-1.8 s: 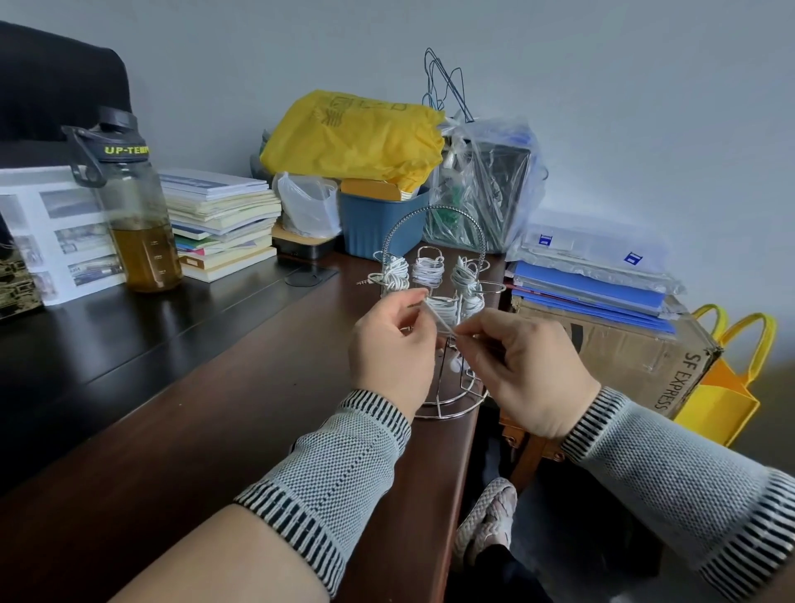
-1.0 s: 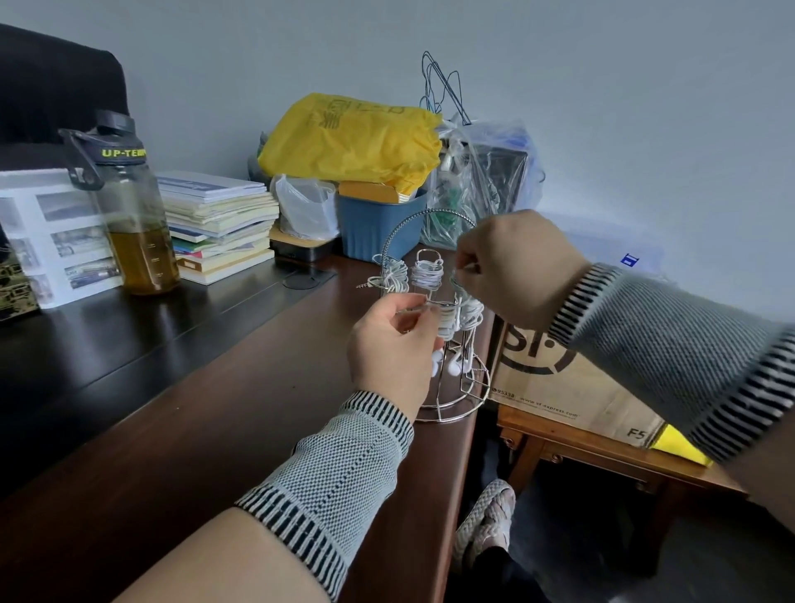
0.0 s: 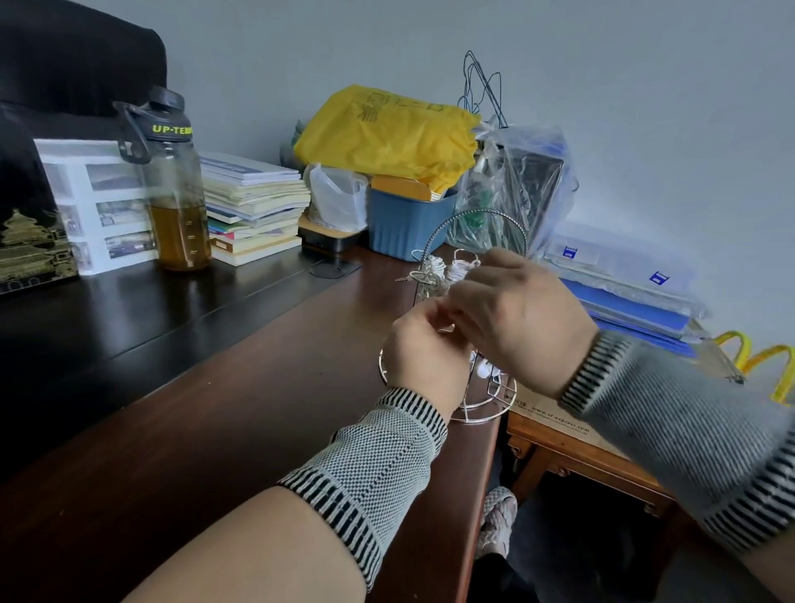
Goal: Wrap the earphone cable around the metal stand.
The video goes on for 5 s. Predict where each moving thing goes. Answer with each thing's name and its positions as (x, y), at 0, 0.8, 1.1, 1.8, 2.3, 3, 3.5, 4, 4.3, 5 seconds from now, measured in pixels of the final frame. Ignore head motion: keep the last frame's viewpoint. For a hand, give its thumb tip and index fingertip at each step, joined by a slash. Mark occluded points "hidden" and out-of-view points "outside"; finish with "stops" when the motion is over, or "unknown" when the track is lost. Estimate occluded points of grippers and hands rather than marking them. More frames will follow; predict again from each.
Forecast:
left hand: (471, 329)/(474, 327) (466, 302)/(474, 294) (456, 299)/(465, 293) (462, 307)/(460, 298) (450, 308)/(456, 308) (480, 262)/(492, 257) (476, 312)/(488, 311) (476, 318)/(486, 320) (457, 336)/(478, 335) (447, 326)/(471, 305)
right hand: (454, 297)/(464, 310) (505, 330)/(504, 308) (496, 327)/(488, 297) (516, 301)/(480, 297) (485, 300)/(461, 294) (481, 267)/(472, 273) (477, 272)/(475, 285) (456, 274)/(450, 288) (456, 307)/(459, 305) (467, 314)/(465, 303)

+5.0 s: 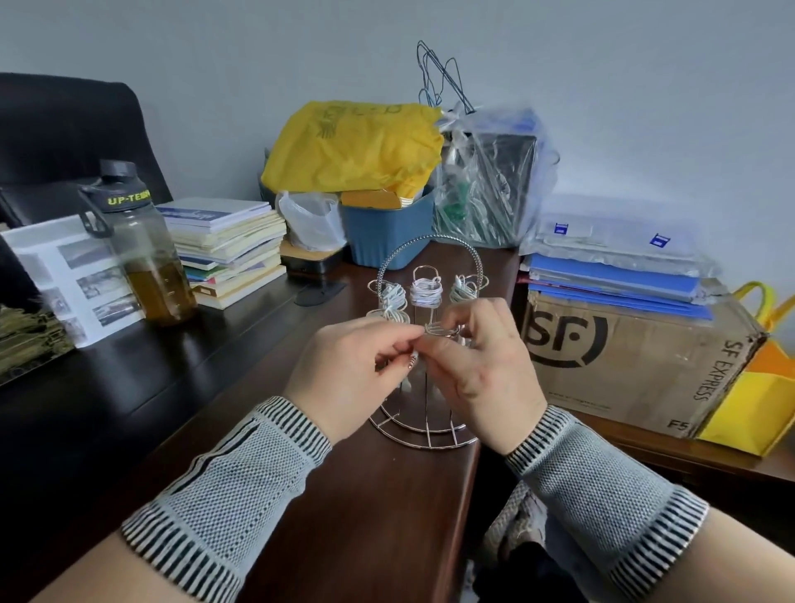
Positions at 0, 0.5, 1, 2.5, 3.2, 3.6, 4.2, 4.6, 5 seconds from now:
white wired earphones: (434, 333) (441, 337) (452, 343) (450, 346) stops
left hand: (404, 357)/(424, 333) (420, 354)/(431, 334) (444, 344)/(445, 346) (444, 340)/(436, 356) (430, 336)/(431, 336) (437, 336)/(440, 336) (436, 342)/(437, 347) (430, 337)/(432, 348) (438, 333)/(432, 341)
right hand: (422, 343)/(419, 330) (439, 353)/(433, 333) (470, 344)/(467, 327) (464, 330)/(456, 323) (465, 332)/(458, 328) (464, 329)/(455, 329) (466, 346)/(451, 329) (466, 344)/(455, 344) (462, 333)/(447, 342)

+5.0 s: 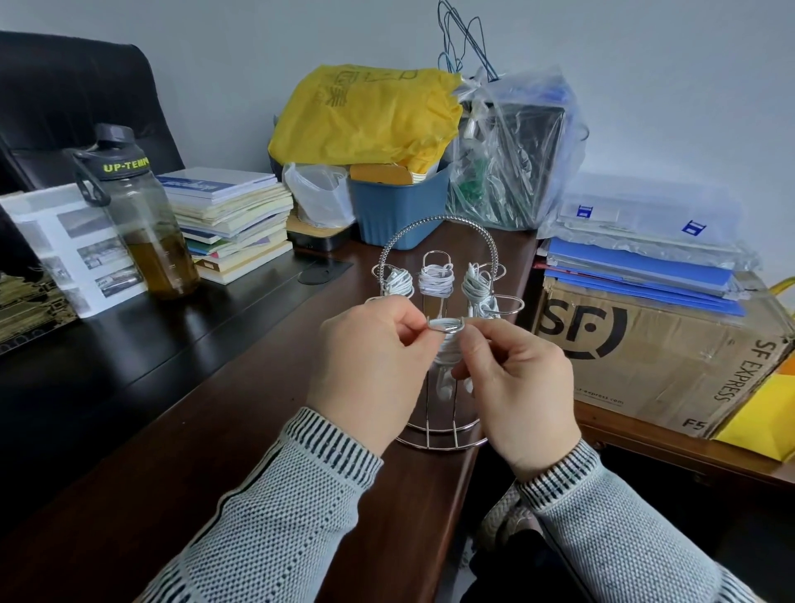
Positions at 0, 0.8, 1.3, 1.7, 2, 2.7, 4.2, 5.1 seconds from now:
left hand: (439, 323)/(432, 331) (442, 318)/(431, 335) (430, 321)/(428, 328) (427, 320)/(429, 314) (431, 319)/(437, 286) (433, 314)/(435, 312) (437, 311)/(445, 299) (411, 306)/(435, 286)
right hand: (465, 324)/(447, 333) (464, 329)/(444, 339) (466, 328)/(448, 339) (462, 331)/(447, 336) (462, 329)/(447, 336) (468, 336)/(449, 325) (474, 290)/(467, 304) (502, 343)/(496, 358)

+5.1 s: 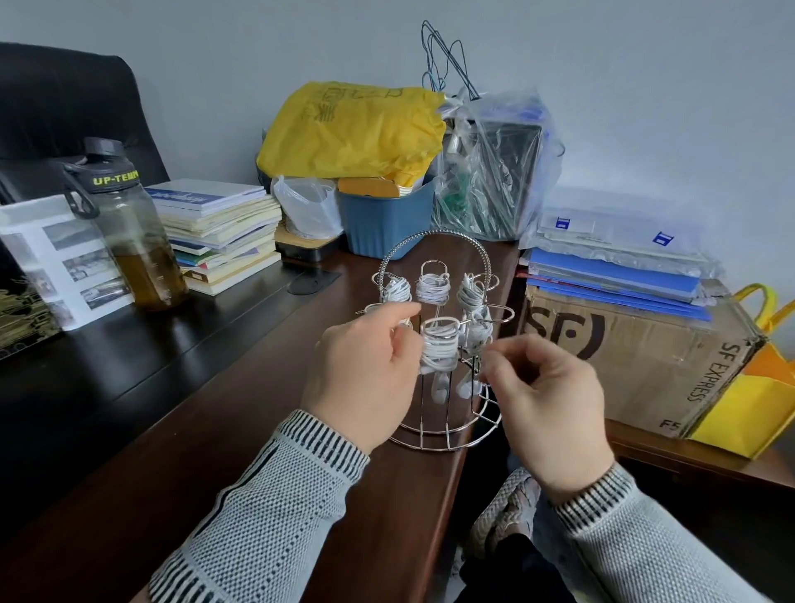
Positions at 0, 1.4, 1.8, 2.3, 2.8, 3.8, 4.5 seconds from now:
round metal wire stand: (436, 352) (436, 352) (436, 352) (429, 352) (423, 332) (404, 271) (402, 264)
left hand: (401, 315)/(424, 296) (428, 320)/(439, 335) (409, 328)/(441, 345) (396, 408)/(380, 382) (401, 404)/(376, 383) (377, 324)/(364, 303) (373, 313)/(358, 299)
right hand: (486, 349)/(482, 363) (446, 326)/(435, 343) (459, 330)/(435, 352) (458, 411)/(445, 392) (432, 412)/(444, 388) (417, 326)/(411, 326) (425, 318)/(430, 329)

